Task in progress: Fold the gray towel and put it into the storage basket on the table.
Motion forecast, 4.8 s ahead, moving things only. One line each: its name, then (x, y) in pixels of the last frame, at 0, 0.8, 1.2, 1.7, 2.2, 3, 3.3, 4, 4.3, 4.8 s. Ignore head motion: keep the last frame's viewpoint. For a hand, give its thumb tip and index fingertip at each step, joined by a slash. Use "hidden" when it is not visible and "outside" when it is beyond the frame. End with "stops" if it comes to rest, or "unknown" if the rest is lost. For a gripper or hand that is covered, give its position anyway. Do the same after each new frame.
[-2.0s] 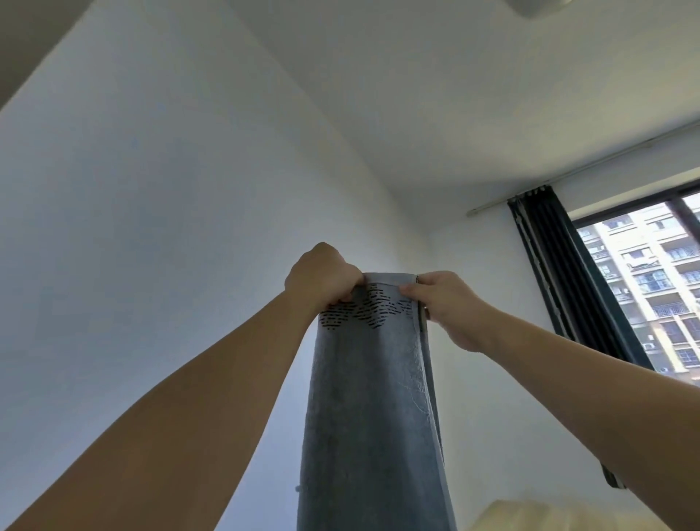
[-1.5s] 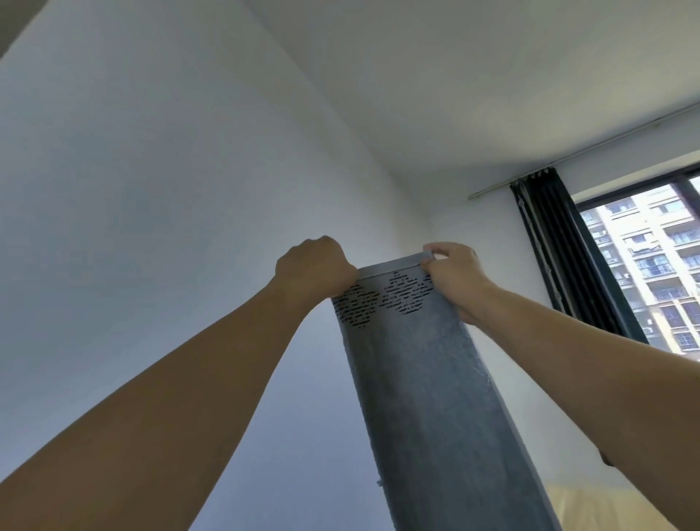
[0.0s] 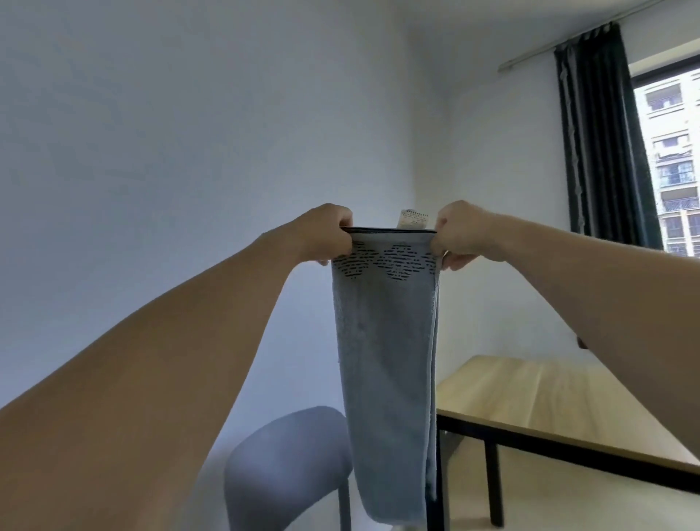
gray towel: (388, 372) outside outside outside outside outside outside outside outside outside
left hand: (342, 247)/(348, 245) outside outside outside outside (356, 485)/(346, 512) (357, 500)/(376, 500) (340, 479)/(343, 471) outside outside
right hand: (439, 251)/(435, 248) outside outside outside outside outside/(433, 521) outside (421, 488)/(430, 483) outside outside

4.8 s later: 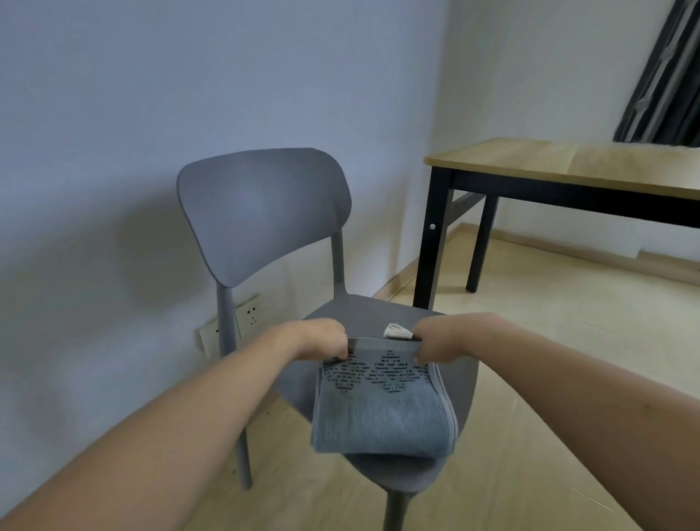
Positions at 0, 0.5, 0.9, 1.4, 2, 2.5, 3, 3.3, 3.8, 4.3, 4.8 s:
gray towel: (383, 399) (380, 342) (390, 394) (394, 393) (400, 387) (417, 351) (402, 325) (459, 190) outside outside outside
left hand: (342, 355)/(338, 356) (348, 303)/(349, 300) (345, 427)/(352, 406) (368, 364)/(357, 366) (357, 349)/(347, 356) (384, 301)/(382, 326) (375, 286)/(374, 309) (421, 162)/(419, 177) outside outside outside
right hand: (413, 357)/(419, 354) (408, 309)/(408, 297) (431, 429)/(425, 408) (422, 385)/(430, 372) (428, 351)/(444, 377) (450, 318)/(448, 338) (431, 295)/(429, 315) (499, 156)/(499, 175) outside outside outside

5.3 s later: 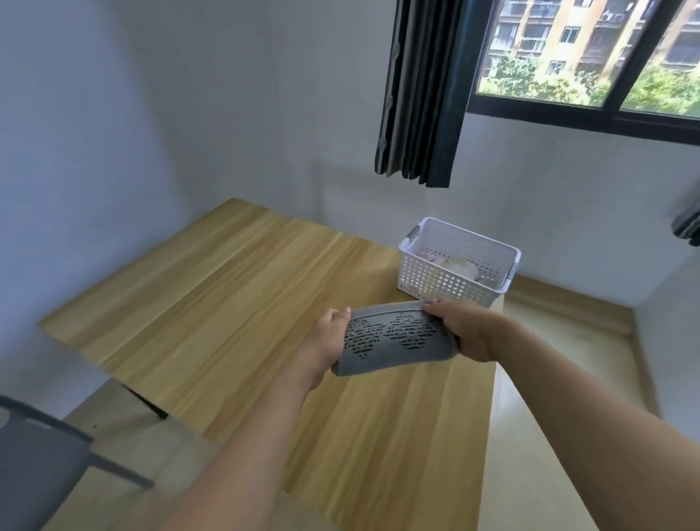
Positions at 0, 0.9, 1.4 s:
gray towel: (394, 337) (473, 214) (440, 255)
left hand: (347, 304)/(356, 322) (453, 207)/(451, 212) (422, 255)/(415, 252)
right hand: (422, 306)/(409, 314) (489, 185)/(474, 183) (447, 238)/(441, 241)

